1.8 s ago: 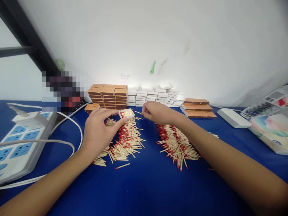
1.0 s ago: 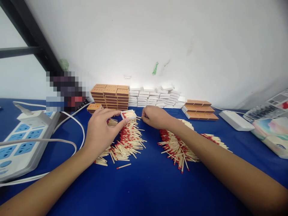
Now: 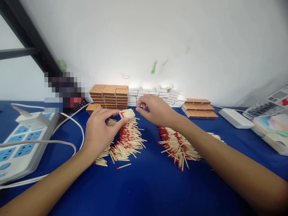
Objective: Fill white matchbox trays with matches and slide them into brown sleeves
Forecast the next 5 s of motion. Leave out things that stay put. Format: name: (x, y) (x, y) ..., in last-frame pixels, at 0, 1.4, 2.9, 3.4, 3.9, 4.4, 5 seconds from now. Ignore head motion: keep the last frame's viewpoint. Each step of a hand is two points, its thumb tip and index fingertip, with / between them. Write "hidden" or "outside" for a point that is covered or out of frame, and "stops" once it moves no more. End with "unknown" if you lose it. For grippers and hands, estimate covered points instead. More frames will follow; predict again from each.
white tray filled with matches: (127, 114) (132, 119) (128, 114) stops
left hand: (127, 118)/(122, 113) (133, 123)/(127, 117) (127, 118)/(122, 113) stops
right hand: (139, 109)/(139, 110) (135, 116)/(138, 118) (139, 116)/(139, 118) (141, 105)/(142, 106) (135, 107)/(134, 109) (135, 118)/(133, 120) (149, 118)/(150, 121)

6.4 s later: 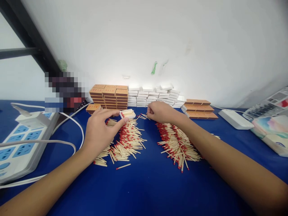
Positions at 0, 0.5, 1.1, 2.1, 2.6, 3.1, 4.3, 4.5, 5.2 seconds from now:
white tray filled with matches: (128, 114) (128, 114) (128, 115) (131, 119) (129, 115) (128, 115) (132, 117) stops
red-tipped match: hidden (144, 115) (147, 117) (135, 112) hidden hidden hidden hidden hidden
red-tipped match: hidden (142, 117) (142, 117) (142, 117) (142, 117) (142, 117) (131, 112) hidden hidden
left hand: (128, 119)/(122, 115) (127, 119)/(122, 114) (128, 119)/(122, 115) (131, 122)/(126, 116) (129, 119)/(123, 114) (128, 118)/(123, 114) (131, 122)/(126, 114) stops
right hand: (150, 115)/(150, 117) (149, 114)/(151, 117) (151, 116)/(153, 119) (141, 114)/(143, 115) (141, 106)/(141, 108) (146, 116)/(147, 119) (136, 112)/(139, 114) (137, 112)/(140, 115) (137, 110)/(141, 112)

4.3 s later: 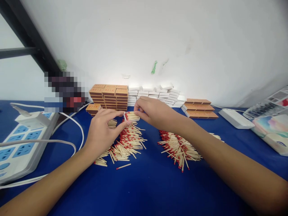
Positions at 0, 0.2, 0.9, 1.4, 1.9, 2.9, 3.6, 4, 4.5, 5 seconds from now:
white tray filled with matches: (132, 117) (133, 118) (134, 117) (149, 130) (156, 137) (158, 141) (160, 142) (158, 143) (157, 144) (155, 143)
left hand: (131, 121)/(126, 114) (132, 123)/(127, 115) (133, 122)/(128, 114) (148, 139)/(140, 127) (152, 148)/(150, 129) (148, 149)/(159, 142) (149, 149)/(161, 142) (155, 152)/(154, 137) (154, 154)/(155, 139) (152, 150)/(153, 137)
right hand: (137, 112)/(139, 114) (138, 112)/(140, 114) (137, 110)/(141, 112) (153, 128)/(148, 124) (156, 136)/(151, 133) (160, 132)/(153, 137) (161, 132)/(152, 137) (157, 137)/(150, 137) (155, 137)/(150, 141) (158, 136)/(152, 132)

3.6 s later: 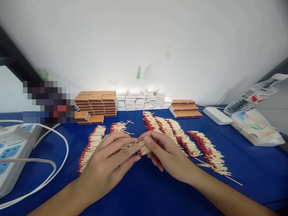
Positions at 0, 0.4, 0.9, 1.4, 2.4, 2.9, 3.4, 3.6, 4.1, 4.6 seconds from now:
white tray filled with matches: (144, 147) (142, 148) (142, 149) (140, 148) (135, 144) (131, 140) (129, 138) (124, 132) (127, 131) (130, 136)
brown matchbox sleeve: (108, 97) (108, 97) (108, 97) (108, 97) (108, 97) (108, 97) (107, 99) (118, 96) (143, 130) (145, 133)
left hand: (134, 156)/(144, 147) (140, 158)/(138, 143) (140, 160)/(139, 144) (137, 156)/(137, 143) (132, 151)/(133, 139) (130, 148)/(130, 136) (127, 145)/(127, 131) (123, 139)/(123, 127) (126, 139)/(123, 127) (128, 145)/(127, 131)
right hand: (144, 137)/(138, 142) (141, 143)/(136, 143) (139, 143)/(136, 146) (141, 141)/(138, 137) (132, 119)/(134, 121) (109, 102)/(113, 99) (108, 104)/(113, 96) (120, 103)/(124, 93) (143, 140)/(143, 127) (144, 141)/(143, 127)

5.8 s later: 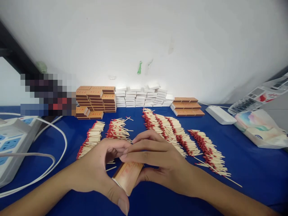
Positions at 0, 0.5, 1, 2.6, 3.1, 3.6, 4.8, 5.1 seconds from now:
white tray filled with matches: (121, 186) (117, 188) (135, 148) hidden hidden hidden hidden hidden
brown matchbox sleeve: (128, 176) (126, 178) (143, 144) (182, 115) stops
white matchbox tray: hidden hidden (155, 86) (155, 86) (155, 86) (155, 86) (112, 114) (112, 114)
left hand: outside/(137, 157) outside/(130, 163) (122, 181)/(139, 144) unknown
right hand: (133, 183)/(122, 160) (130, 191)/(121, 162) (150, 149)/(143, 130) (179, 118)/(185, 115) (182, 113)/(184, 115) (157, 89)/(155, 86) (128, 112)/(135, 119) (126, 118)/(133, 118)

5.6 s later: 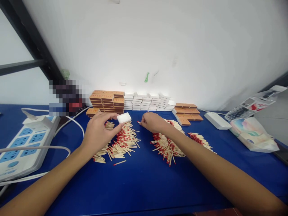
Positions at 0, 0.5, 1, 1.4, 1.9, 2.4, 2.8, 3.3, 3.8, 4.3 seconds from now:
white matchbox tray: (124, 118) (130, 125) (129, 125) (129, 124) (129, 124) (129, 126) (132, 129) (135, 131) (129, 122) (128, 123)
small bunch of red-tipped matches: (140, 122) (146, 132) (144, 133) (143, 134) (144, 133) (144, 133) (138, 129) hidden hidden hidden
left hand: (122, 124)/(119, 117) (127, 129)/(125, 122) (128, 130)/(126, 122) (127, 129)/(126, 122) (128, 130)/(126, 123) (128, 130)/(126, 123) (131, 134)/(130, 124) (133, 136)/(134, 126) (127, 128)/(125, 120) (127, 128)/(125, 120)
right hand: (140, 123)/(144, 127) (148, 131)/(150, 135) (147, 132)/(147, 135) (145, 134)/(147, 136) (147, 133)/(148, 134) (147, 132)/(148, 135) (141, 128)/(143, 130) (143, 127)/(141, 130) (153, 120)/(156, 124) (145, 141)/(145, 144)

